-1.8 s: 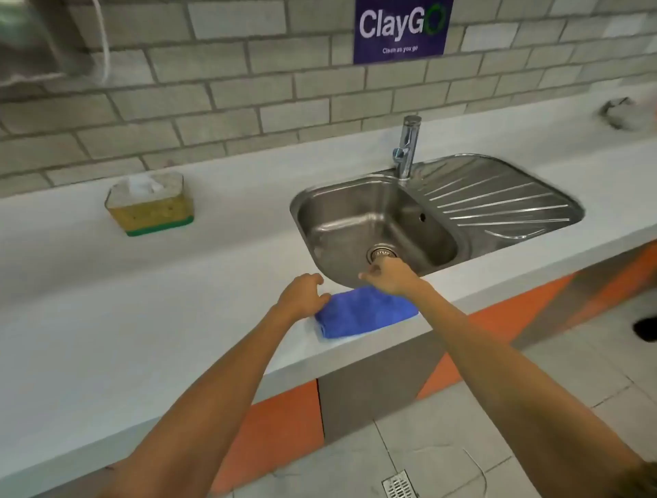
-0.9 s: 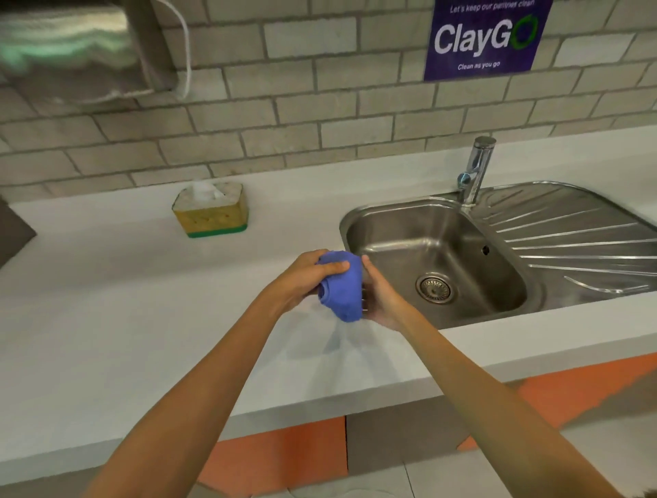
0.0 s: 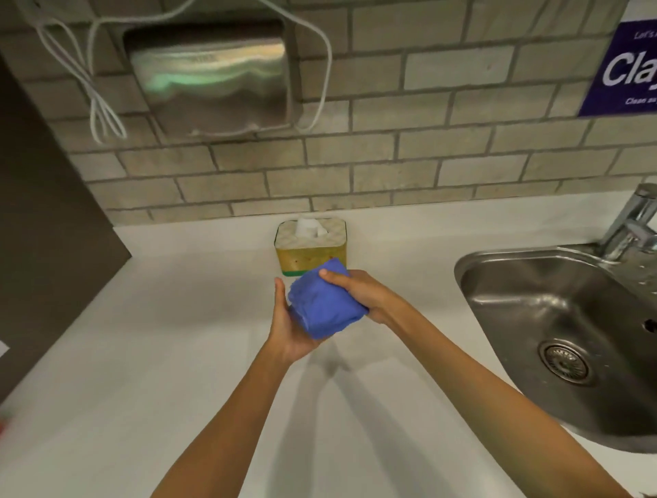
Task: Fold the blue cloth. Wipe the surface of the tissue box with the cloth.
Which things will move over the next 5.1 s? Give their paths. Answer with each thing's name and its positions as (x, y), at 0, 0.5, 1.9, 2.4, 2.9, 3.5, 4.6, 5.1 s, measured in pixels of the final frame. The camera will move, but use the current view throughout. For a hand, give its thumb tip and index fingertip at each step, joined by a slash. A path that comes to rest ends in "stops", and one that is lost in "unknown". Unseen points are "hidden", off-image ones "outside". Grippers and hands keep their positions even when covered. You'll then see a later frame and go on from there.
blue cloth: (325, 301) (306, 287) (271, 288) (267, 286) (283, 288) (285, 296) (315, 301) (310, 307)
yellow and green tissue box: (311, 244) (311, 244) (328, 306) (325, 313) (332, 309) (335, 310) (327, 309) (324, 307)
left hand: (286, 275)/(332, 283) (298, 274)/(308, 271) (277, 278)/(277, 299) (277, 272)/(271, 294) (297, 292)/(281, 271) (299, 306)/(281, 280) (338, 310)/(328, 286) (334, 314)/(319, 290)
right hand: (318, 271)/(318, 283) (325, 238)/(333, 253) (361, 284)/(372, 286) (362, 279)/(373, 288) (359, 274)/(357, 284) (356, 276)/(351, 292) stops

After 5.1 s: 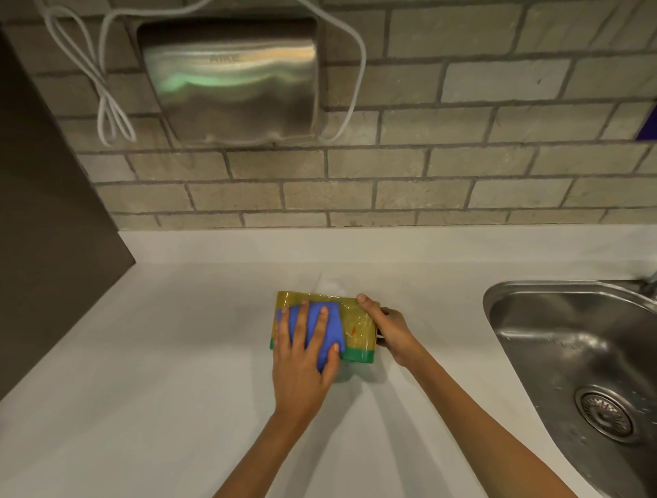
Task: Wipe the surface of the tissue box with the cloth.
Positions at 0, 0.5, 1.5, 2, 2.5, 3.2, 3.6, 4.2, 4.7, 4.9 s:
blue cloth: (311, 329) (319, 320) (300, 308) (322, 315) (283, 319) (285, 353) (297, 339) (278, 316) (281, 317) (283, 306)
yellow and green tissue box: (326, 327) (329, 318) (329, 316) (329, 299) (322, 305) (321, 312) (321, 303) (333, 316) stops
left hand: (335, 337)/(321, 309) (340, 328)/(323, 302) (320, 307)/(302, 288) (326, 320)/(306, 296) (302, 307)/(286, 306) (273, 335)/(272, 330) (311, 321)/(290, 321) (285, 299)/(282, 301) (290, 279)/(291, 295) (285, 280)/(289, 289)
right hand: (356, 294)/(356, 312) (359, 290)/(356, 311) (351, 292)/(350, 310) (324, 297)/(378, 283) (323, 323)/(352, 293) (377, 307)/(377, 305) (363, 281)/(355, 281) (365, 294)/(377, 297) (363, 283)/(379, 300) (362, 281)/(363, 296)

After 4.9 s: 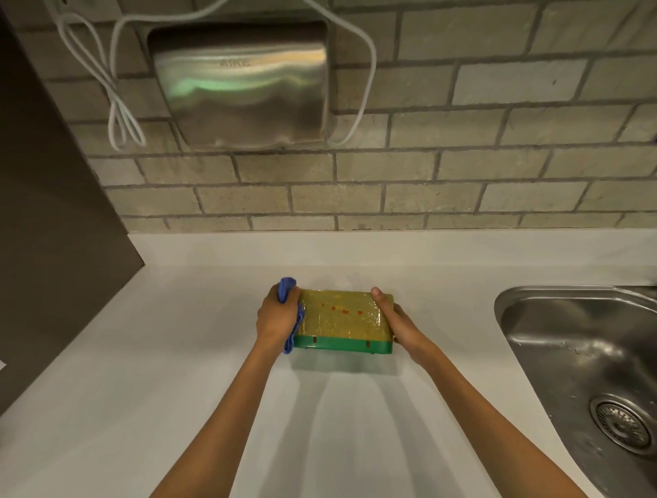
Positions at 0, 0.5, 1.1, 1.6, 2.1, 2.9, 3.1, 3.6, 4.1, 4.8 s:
blue cloth: (292, 311) (308, 314) (299, 307) (307, 307) (333, 309) (329, 315) (351, 324) (346, 327) (324, 317) (308, 334)
yellow and green tissue box: (344, 320) (344, 319) (344, 317) (343, 316) (340, 313) stops
left hand: (293, 285)/(297, 294) (332, 320)/(324, 295) (322, 315)/(311, 287) (337, 310)/(331, 286) (362, 319)/(359, 295) (354, 310)/(347, 299) (376, 331)/(370, 314) (366, 326)/(356, 310) (331, 316)/(316, 293) (335, 325)/(296, 321)
right hand: (372, 287)/(372, 301) (371, 290)/(358, 303) (372, 293)/(364, 308) (370, 291)/(363, 307) (373, 290)/(365, 303) (367, 289)/(360, 310) (371, 289)/(363, 315) (365, 290)/(370, 311) (364, 302)/(368, 310) (352, 323)/(360, 318)

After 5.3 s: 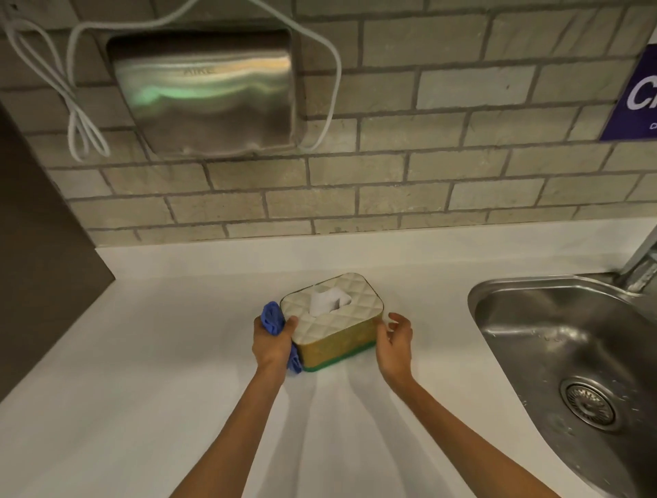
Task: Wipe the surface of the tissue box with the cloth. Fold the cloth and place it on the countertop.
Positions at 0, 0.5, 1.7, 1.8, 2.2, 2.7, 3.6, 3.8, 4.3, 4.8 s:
blue cloth: (277, 329) (273, 305) (387, 351) (416, 370) outside outside outside outside outside outside
left hand: (295, 317)/(275, 316) (258, 283)/(267, 288) (350, 343)/(348, 325) (366, 356)/(359, 338) (504, 483)/(498, 463) outside outside outside/(575, 497) (574, 463)/(530, 440) (374, 341)/(377, 348)
right hand: (378, 317)/(384, 313) (378, 305)/(398, 285) (426, 306)/(419, 305) (448, 325)/(441, 326) (624, 472)/(633, 483) outside outside outside outside (436, 327)/(441, 327)

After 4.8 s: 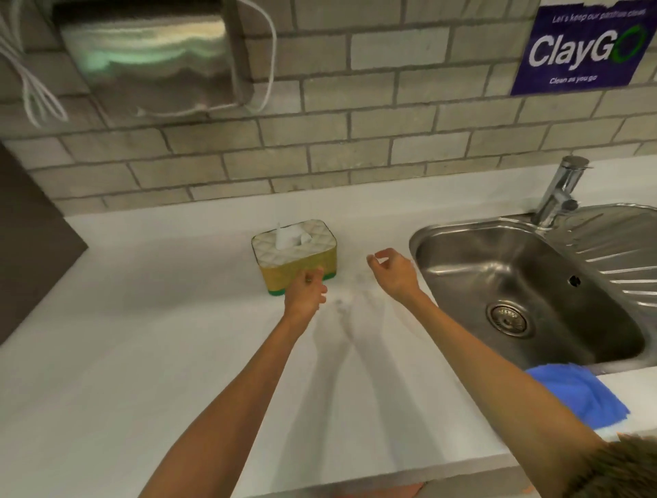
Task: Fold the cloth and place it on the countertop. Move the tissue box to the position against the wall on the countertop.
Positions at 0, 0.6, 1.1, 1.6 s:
yellow and green tissue box: (296, 257) (294, 253) (273, 231) (271, 224)
left hand: (318, 267)/(321, 274) (258, 253)/(264, 261) (237, 226)/(241, 236) (238, 218)/(241, 228)
right hand: (368, 254)/(375, 256) (320, 246)/(331, 238) (293, 229)/(306, 223) (291, 222)/(304, 217)

